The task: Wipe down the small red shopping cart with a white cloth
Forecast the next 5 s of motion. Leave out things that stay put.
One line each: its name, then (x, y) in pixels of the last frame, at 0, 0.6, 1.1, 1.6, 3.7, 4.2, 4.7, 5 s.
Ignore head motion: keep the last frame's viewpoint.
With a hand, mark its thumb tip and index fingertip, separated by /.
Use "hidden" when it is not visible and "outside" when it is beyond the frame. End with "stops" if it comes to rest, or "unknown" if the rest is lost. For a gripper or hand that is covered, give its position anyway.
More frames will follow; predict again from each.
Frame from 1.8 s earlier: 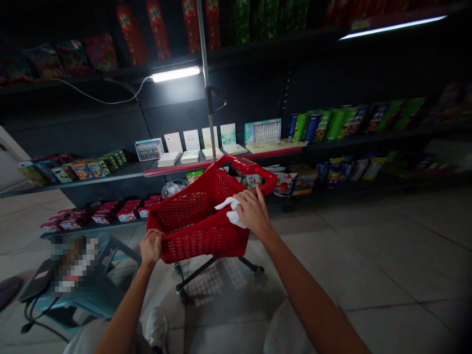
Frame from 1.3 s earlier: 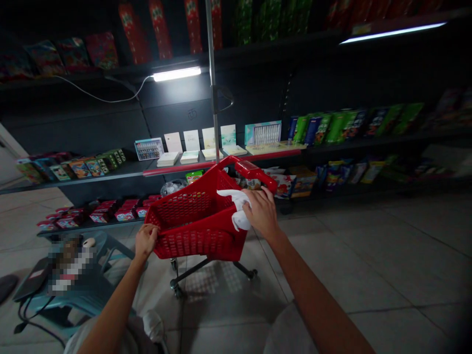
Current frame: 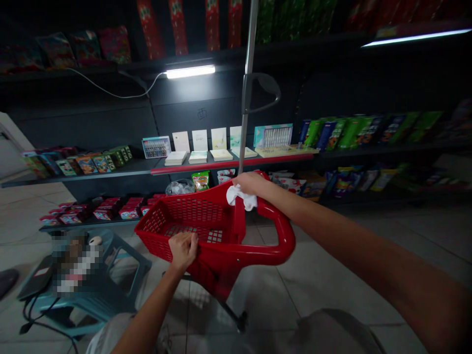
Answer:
small red shopping cart: (208, 228) (214, 223) (212, 227) (207, 221) (210, 223) (204, 223) (188, 211) (190, 215)
white cloth: (241, 197) (260, 182) (265, 228) (245, 243) (281, 201) (249, 208) (237, 190) (180, 163)
left hand: (194, 235)/(192, 249) (191, 229)/(195, 237) (191, 228)/(196, 234) (242, 267)/(240, 253) (164, 237)/(162, 247) (127, 228)/(142, 227) (203, 229)/(202, 229) (183, 223)/(182, 232)
right hand: (242, 187)/(238, 187) (273, 177)/(268, 177) (283, 231)/(277, 224) (261, 260)/(258, 248) (288, 203)/(292, 198) (258, 218)/(251, 211) (255, 186)/(252, 176) (188, 162)/(190, 147)

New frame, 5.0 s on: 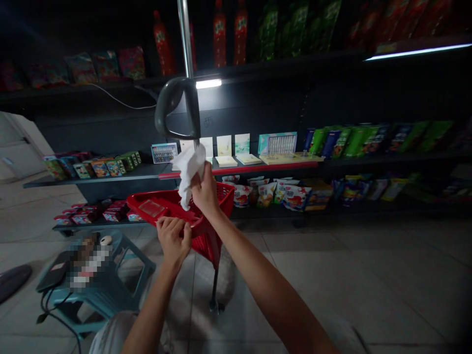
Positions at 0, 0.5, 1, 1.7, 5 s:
small red shopping cart: (195, 216) (198, 215) (197, 218) (198, 230) (214, 218)
white cloth: (188, 170) (182, 216) (202, 230) (253, 220) (258, 225)
left hand: (188, 224)/(188, 233) (180, 227)/(181, 223) (183, 227)/(177, 215) (166, 219)/(149, 215) (184, 204)/(179, 209)
right hand: (195, 169)/(197, 156) (179, 223)/(178, 215) (208, 230)/(201, 218) (264, 216)/(259, 206) (252, 214)/(257, 212)

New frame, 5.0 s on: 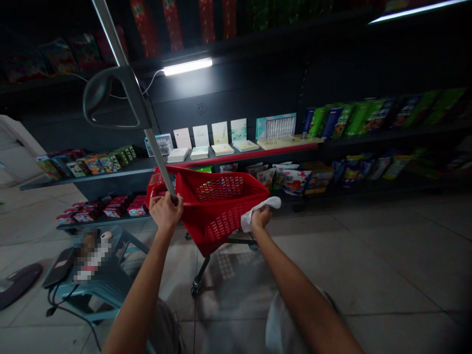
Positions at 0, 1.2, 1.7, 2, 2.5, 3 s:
white cloth: (257, 211) (272, 209) (274, 205) (275, 202) (277, 198) (248, 209)
left hand: (178, 195)/(174, 200) (177, 194)/(173, 200) (176, 195)/(172, 199) (176, 194)/(172, 199) (174, 194)/(170, 200) (167, 193)/(162, 197)
right hand: (249, 201)/(255, 199) (252, 212)/(256, 209) unknown

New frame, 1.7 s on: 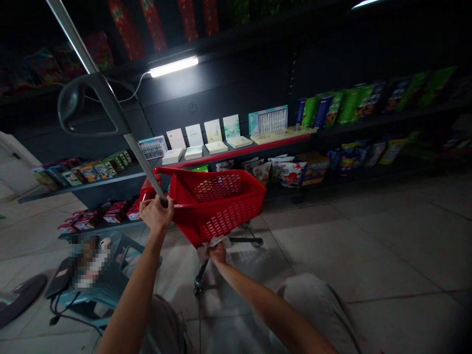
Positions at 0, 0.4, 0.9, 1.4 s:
white cloth: (267, 201) (268, 198) (270, 193) (241, 207)
left hand: (168, 198)/(165, 203) (168, 197)/(164, 203) (167, 198)/(163, 203) (159, 197)/(155, 202)

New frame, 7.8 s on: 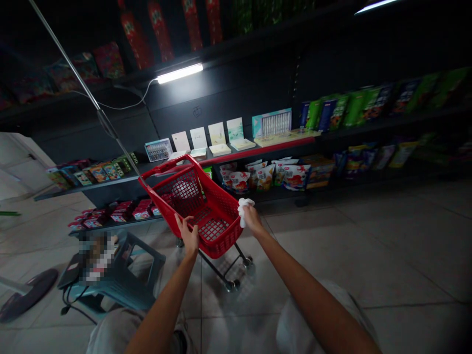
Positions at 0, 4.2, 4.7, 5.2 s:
small red shopping cart: (198, 205) (218, 222) (218, 221) (213, 221)
white cloth: (244, 209) (253, 186) hidden hidden
left hand: (196, 227)/(194, 219) (187, 228)/(186, 221) stops
right hand: (244, 206)/(240, 207) (247, 191)/(243, 190) unknown

